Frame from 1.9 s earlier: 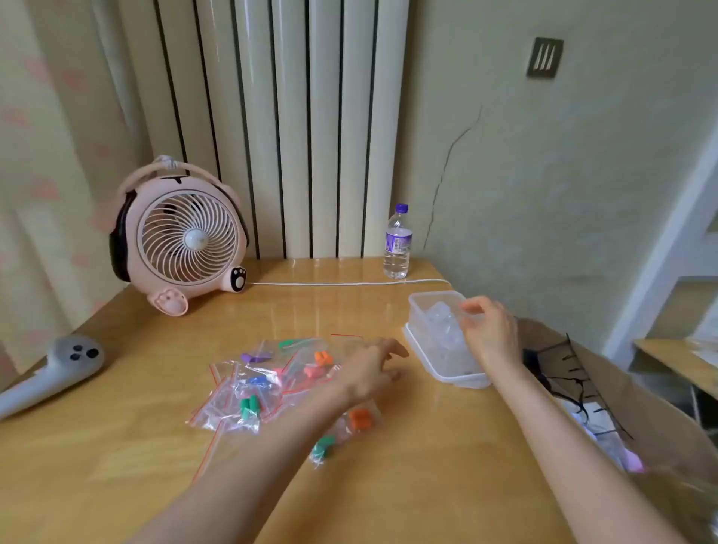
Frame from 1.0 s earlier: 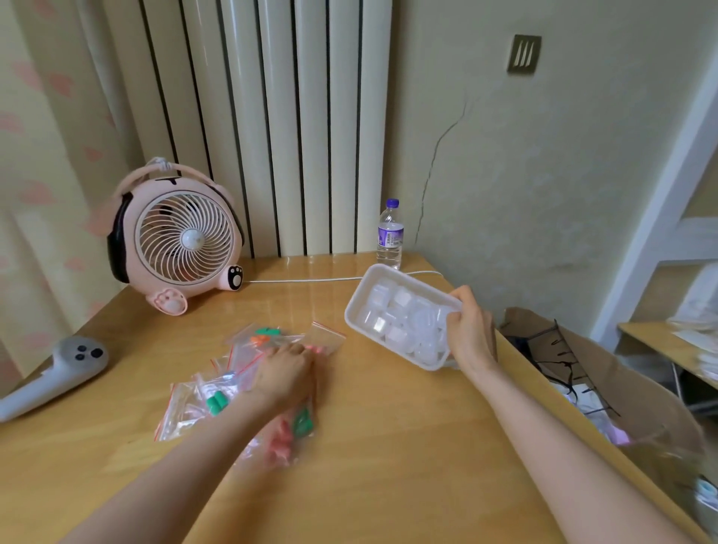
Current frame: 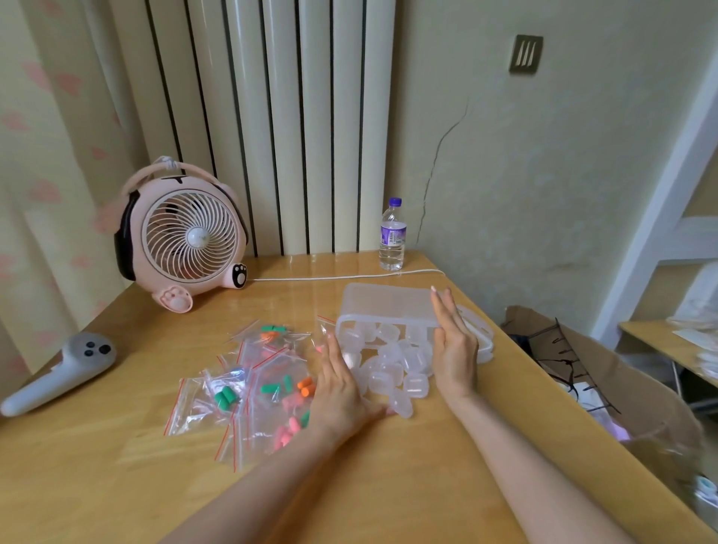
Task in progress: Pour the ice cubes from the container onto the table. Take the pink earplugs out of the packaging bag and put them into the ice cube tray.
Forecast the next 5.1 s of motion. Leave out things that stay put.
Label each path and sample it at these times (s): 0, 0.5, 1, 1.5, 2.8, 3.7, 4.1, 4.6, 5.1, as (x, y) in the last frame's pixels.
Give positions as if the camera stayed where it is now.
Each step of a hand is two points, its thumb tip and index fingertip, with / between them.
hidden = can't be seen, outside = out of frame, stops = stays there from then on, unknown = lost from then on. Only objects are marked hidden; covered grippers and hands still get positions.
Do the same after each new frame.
clear rectangular plastic container: (387, 314) (419, 298) (447, 296) (452, 315) (444, 316) stops
pile of small translucent cube cases: (390, 363) (402, 374) (405, 371) (405, 371) (399, 365) stops
pile of zip bags of colorful earplugs: (252, 395) (252, 395) (252, 395) (252, 395) (246, 394) (227, 392) stops
small zip bag for pink earplugs: (324, 334) (324, 334) (324, 334) (324, 334) (323, 336) (301, 396) (304, 400) (301, 409) (308, 416)
pair of pink earplugs: (319, 348) (319, 348) (319, 348) (319, 348) (325, 350) (313, 414) (316, 425) (314, 435) (321, 444)
left hand: (402, 404)/(324, 331) (405, 413)/(352, 334) (399, 403)/(375, 333) (394, 404)/(377, 346) (304, 396)/(287, 369) (310, 365)/(317, 363) (315, 376)/(301, 387) (329, 389)/(299, 378) (316, 379)/(310, 383)
right hand: (446, 334)/(439, 287) (480, 306)/(482, 278) (497, 308)/(481, 313) (500, 315)/(487, 323) (327, 348)/(338, 305) (323, 368)/(324, 361) (318, 385)/(318, 362) (321, 387)/(325, 380) (315, 388)/(319, 392)

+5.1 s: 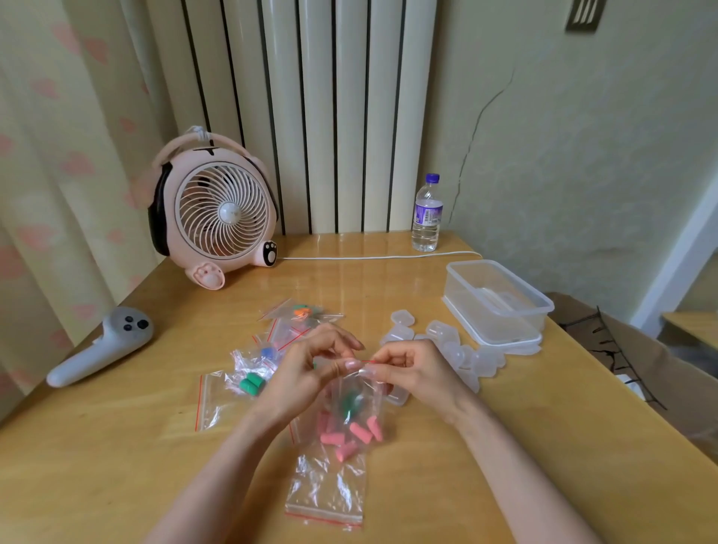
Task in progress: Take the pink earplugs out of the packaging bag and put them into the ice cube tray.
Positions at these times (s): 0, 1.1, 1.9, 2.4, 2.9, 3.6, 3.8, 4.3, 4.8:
small zip bag for pink earplugs: (358, 404) (343, 345) (381, 368) (402, 371) (395, 337) (369, 350) stops
pair of pink earplugs: (367, 431) (360, 358) (400, 351) (382, 396) (375, 395) stops
small translucent hinged case: hidden hidden hidden hidden (431, 380) (424, 377) (426, 377) (379, 362) (368, 361)
left hand: (362, 364)/(356, 367) (321, 330)/(314, 336) (355, 362)/(359, 378) (341, 357)/(341, 369) (340, 357)/(345, 343) (337, 361)/(349, 338) (338, 363)/(352, 322) (395, 381)/(381, 345) (379, 371)/(376, 343)
right hand: (360, 373)/(364, 377) (384, 376)/(376, 354) (411, 350)/(401, 339) (415, 345)/(423, 343) (420, 325)/(423, 331) (400, 381)/(408, 358) (403, 389)/(406, 358) (379, 364)/(388, 337) (373, 353)/(372, 345)

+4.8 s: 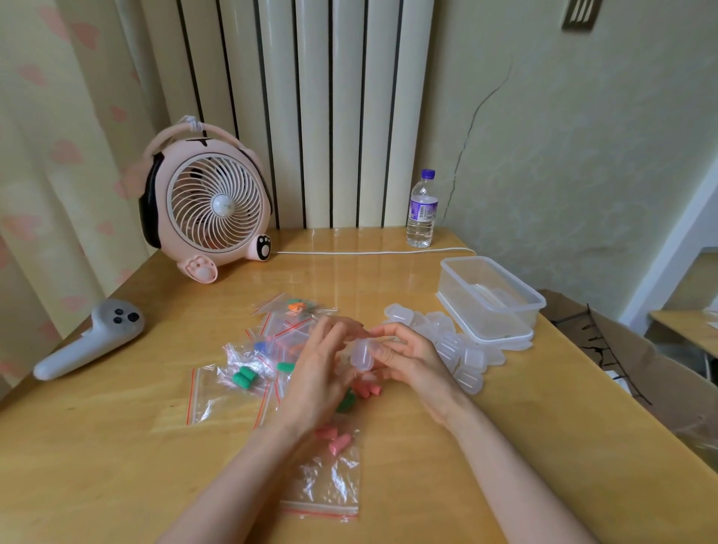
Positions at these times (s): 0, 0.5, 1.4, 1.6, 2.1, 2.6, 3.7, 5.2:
small zip bag for pink earplugs: (364, 342) (364, 342) (364, 342) (364, 342) (364, 342) (364, 342) (380, 365) outside
pair of pink earplugs: (368, 389) (368, 389) (382, 353) (372, 354) (371, 364) (365, 365) (436, 311) (495, 300)
small translucent hinged case: (362, 354) (353, 356) (350, 352) (348, 353) (356, 359) (360, 360) (438, 309) (492, 298)
left hand: (372, 365)/(370, 337) (377, 364)/(355, 344) (367, 372)/(333, 340) (370, 372)/(339, 340) (379, 380)/(344, 343) (374, 381)/(345, 345) (368, 349)/(361, 335) (565, 431)/(570, 430)
right hand: (367, 347)/(367, 339) (355, 366)/(362, 334) (370, 355)/(378, 354) (363, 357)/(365, 355) (373, 372)/(370, 360) (367, 357)/(366, 350) (432, 310)/(443, 302) outside

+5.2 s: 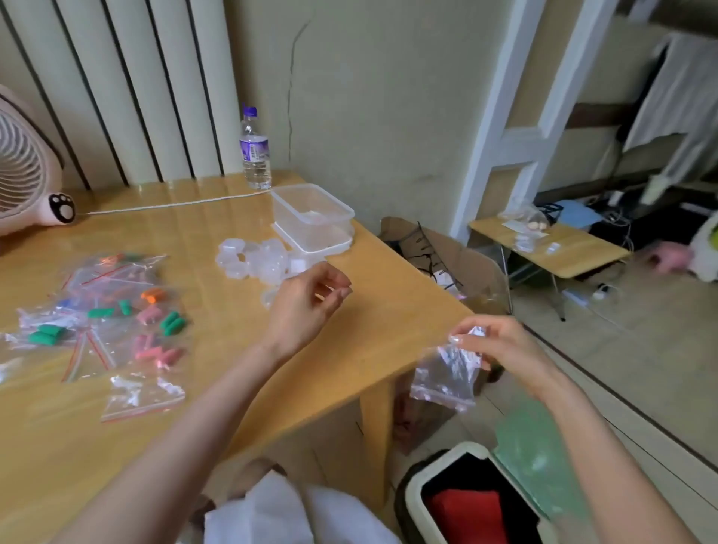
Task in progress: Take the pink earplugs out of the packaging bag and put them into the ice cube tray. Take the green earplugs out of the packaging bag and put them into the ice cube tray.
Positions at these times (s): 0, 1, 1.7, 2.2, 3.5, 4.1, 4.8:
pile of zip bags of colorful earplugs: (107, 323) (107, 323) (107, 323) (83, 320) (58, 304) stops
small zip bag for green earplugs: (164, 325) (164, 325) (164, 325) (165, 319) (150, 294) (165, 300) (180, 304)
green foam earplug: hidden hidden hidden (175, 330) (153, 312) (162, 322) (178, 332)
green foam earplug: hidden hidden hidden (180, 323) (163, 308) (175, 318) (191, 327)
left hand: (345, 290)/(346, 287) (387, 299)/(389, 301) (260, 281)/(260, 278) (155, 311)/(129, 298) (168, 275)/(163, 284) (175, 274)/(168, 278) (169, 273)/(174, 284)
right hand: (452, 343)/(448, 342) (511, 396)/(505, 389) (310, 260)/(300, 257) (174, 310)/(171, 300) (167, 278)/(163, 255) (186, 281)/(184, 270) (181, 272)/(191, 265)

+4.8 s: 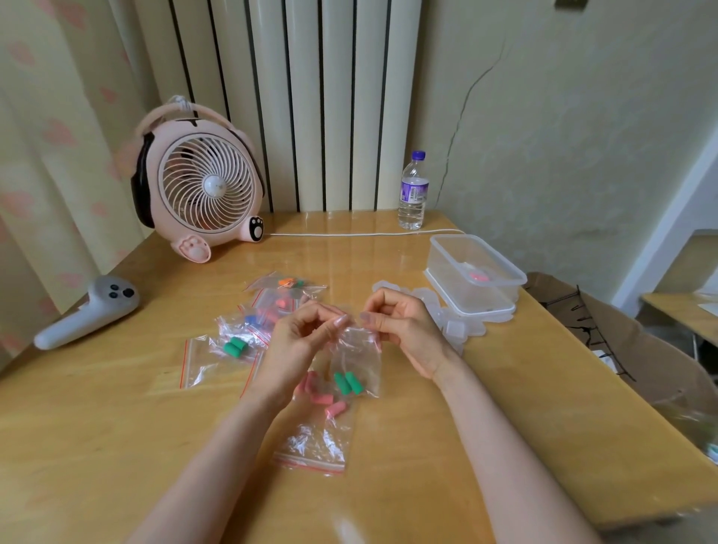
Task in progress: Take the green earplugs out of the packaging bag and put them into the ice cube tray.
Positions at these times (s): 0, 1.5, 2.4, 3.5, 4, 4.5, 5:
small zip bag for green earplugs: (356, 362) (368, 369) (380, 354) (393, 339) (382, 337) (330, 329) (340, 349)
green foam earplug: (342, 384) (364, 396) (392, 352) (397, 363) (365, 379) stops
green foam earplug: (355, 382) (374, 391) (403, 351) (393, 318) (387, 370) (387, 380) (387, 380)
small translucent hinged case: hidden hidden hidden (435, 368) (435, 368) (431, 363) (382, 330)
left hand: (346, 322)/(346, 332) (351, 334)/(337, 348) (343, 337)/(347, 353) (377, 319)/(377, 305) (380, 299)/(379, 304) (311, 306)/(294, 286) (390, 336)/(380, 313)
right hand: (354, 321)/(366, 318) (350, 322)/(364, 323) (422, 355)/(413, 347) (412, 309)/(401, 306) (423, 302)/(411, 290) (425, 381)/(413, 349) (377, 357)/(376, 320)

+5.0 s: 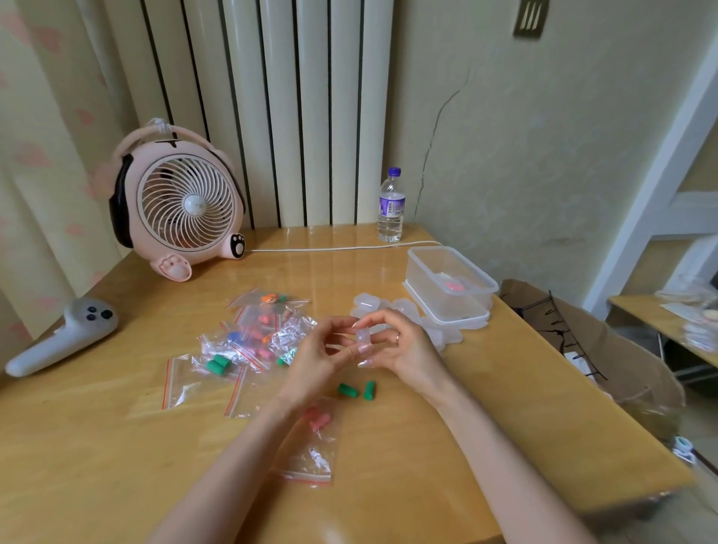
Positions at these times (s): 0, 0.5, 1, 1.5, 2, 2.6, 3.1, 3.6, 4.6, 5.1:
small zip bag for green earplugs: (292, 334) (292, 334) (292, 334) (292, 334) (292, 334) (292, 334) (292, 334) (322, 345) (570, 425) outside
green foam earplug: (348, 390) (348, 390) (348, 390) (353, 357) (355, 349) (356, 355) (369, 344) (417, 313) (471, 297) (471, 297)
green foam earplug: (369, 390) (369, 390) (363, 368) (362, 354) (363, 347) (357, 345) (370, 339) (417, 308) (471, 294) (471, 294)
small translucent hinged case: (362, 341) (337, 335) (325, 330) (333, 325) (349, 346) (354, 344) (368, 344) (417, 312) (471, 295) (471, 295)
left hand: (371, 347)/(361, 325) (365, 351)/(341, 332) (343, 342)/(320, 320) (341, 339)/(337, 305) (369, 372)/(349, 337) (373, 370)/(349, 333) (325, 343)/(337, 320) (329, 357)/(315, 357) (481, 367)/(489, 379) (632, 459)/(638, 469)
right hand: (359, 368)/(357, 332) (359, 374)/(358, 324) (360, 379)/(364, 369) (353, 366)/(358, 355) (354, 357)/(355, 345) (367, 331)/(364, 324) (367, 354)/(364, 331) (412, 321)/(421, 306) (579, 424)/(575, 420) outside

